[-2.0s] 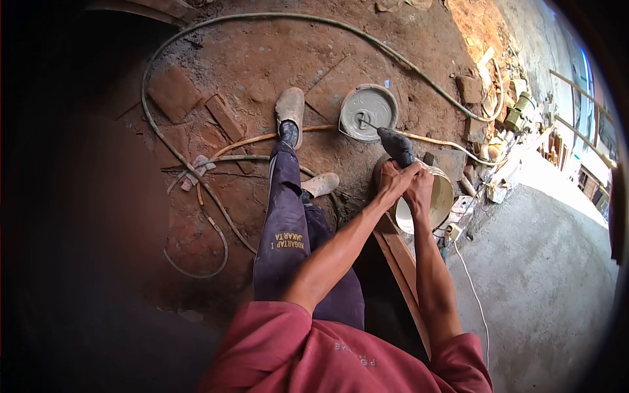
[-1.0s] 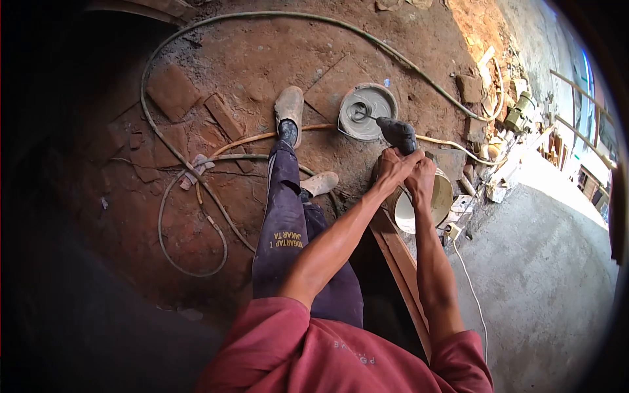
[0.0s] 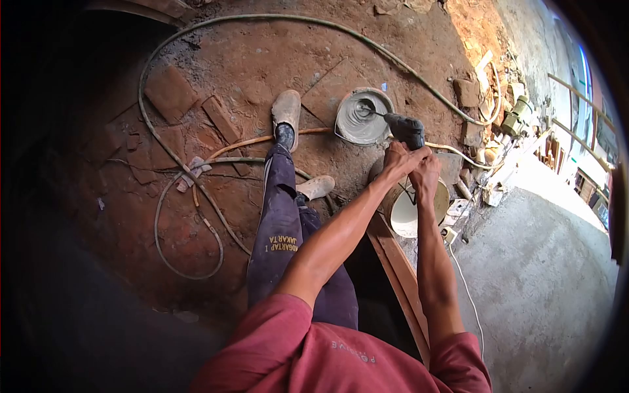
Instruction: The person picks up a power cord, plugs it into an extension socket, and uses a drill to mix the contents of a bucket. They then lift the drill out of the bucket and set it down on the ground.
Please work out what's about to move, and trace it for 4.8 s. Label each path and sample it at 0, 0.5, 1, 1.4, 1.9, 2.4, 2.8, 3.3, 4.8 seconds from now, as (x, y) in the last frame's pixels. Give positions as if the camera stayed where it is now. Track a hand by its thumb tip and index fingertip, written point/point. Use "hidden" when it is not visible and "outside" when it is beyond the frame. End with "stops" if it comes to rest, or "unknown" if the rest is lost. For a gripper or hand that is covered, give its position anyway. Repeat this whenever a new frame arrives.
dark electric drill with mixing paddle: (404, 130) (411, 134) (415, 145) (407, 153) (414, 151) (403, 142) stops
left hand: (427, 147)/(417, 155) (433, 153)/(424, 159) (437, 165)/(424, 172) (429, 172)/(419, 182) (437, 170)/(427, 180) (427, 160)/(418, 172) (430, 159)/(424, 168) (427, 160)/(419, 169) (425, 161)/(417, 169)
right hand: (407, 150)/(417, 155) (414, 156)/(422, 158) (416, 164)/(424, 171) (409, 173)/(417, 180) (417, 175)/(424, 180) (406, 166)/(416, 171) stops

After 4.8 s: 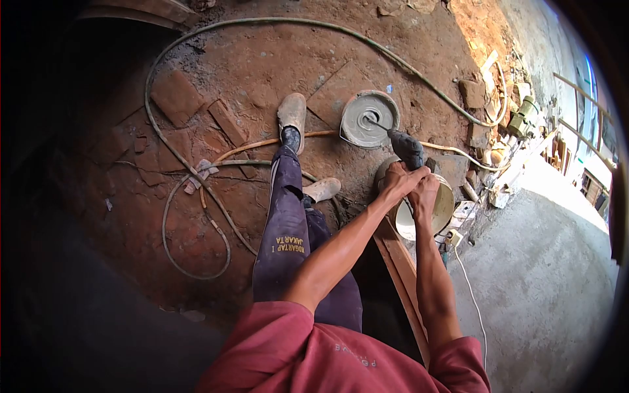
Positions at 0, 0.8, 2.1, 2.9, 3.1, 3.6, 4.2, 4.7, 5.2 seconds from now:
left hand: (428, 165)/(420, 174) (427, 168)/(416, 176) (427, 166)/(417, 175) (429, 164)/(423, 170) (430, 168)/(420, 176) (427, 176)/(421, 184) (421, 172)/(411, 182) (428, 161)/(420, 169) (431, 168)/(422, 174)

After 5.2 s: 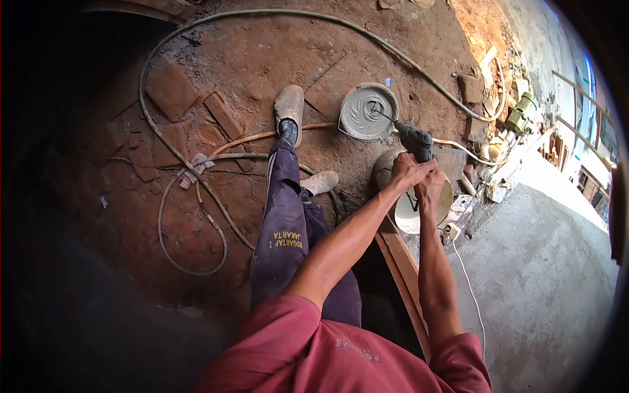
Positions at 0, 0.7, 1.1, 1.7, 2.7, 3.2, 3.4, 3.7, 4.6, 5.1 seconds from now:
dark electric drill with mixing paddle: (413, 139) (404, 149) (403, 134) (413, 138) (403, 133) (408, 141) (408, 141) (407, 139) (410, 141) (423, 189)
left hand: (432, 161)/(423, 167) (425, 167)/(417, 176) (427, 155)/(415, 164) (434, 159)/(423, 167) (426, 154)/(413, 165) (429, 161)/(415, 171) (431, 161)/(417, 170) (430, 160)/(417, 168) (433, 158)/(419, 168) (435, 223)/(413, 218)
right hand: (414, 165)/(424, 169) (405, 168)/(415, 176) (407, 156)/(416, 162) (415, 161)/(423, 166) (402, 153)/(413, 159) (408, 164)/(418, 167) (410, 163)/(417, 167) (410, 161)/(417, 166) (408, 155)/(417, 166) (418, 211)/(417, 213)

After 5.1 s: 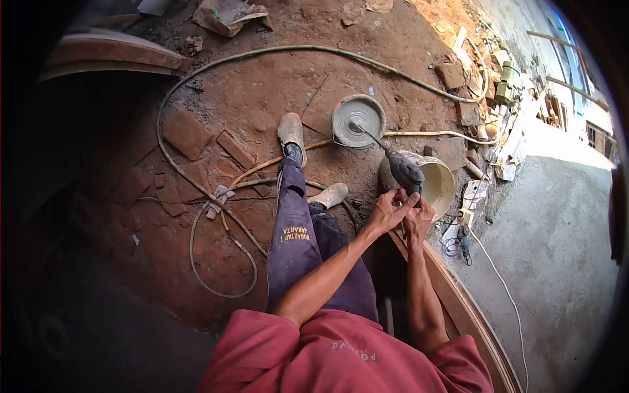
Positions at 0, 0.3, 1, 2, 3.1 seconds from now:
dark electric drill with mixing paddle: (404, 171) (415, 198) (410, 222) (431, 234) (450, 222)
left hand: (418, 196)/(403, 199) (398, 226)/(382, 217) (383, 244)/(370, 232) (396, 268)/(381, 254) (426, 281)/(409, 272)
right hand: (405, 191)/(408, 195) (414, 210)/(405, 217) (407, 235)/(396, 239) (431, 248)/(419, 249) (449, 226)/(444, 235)

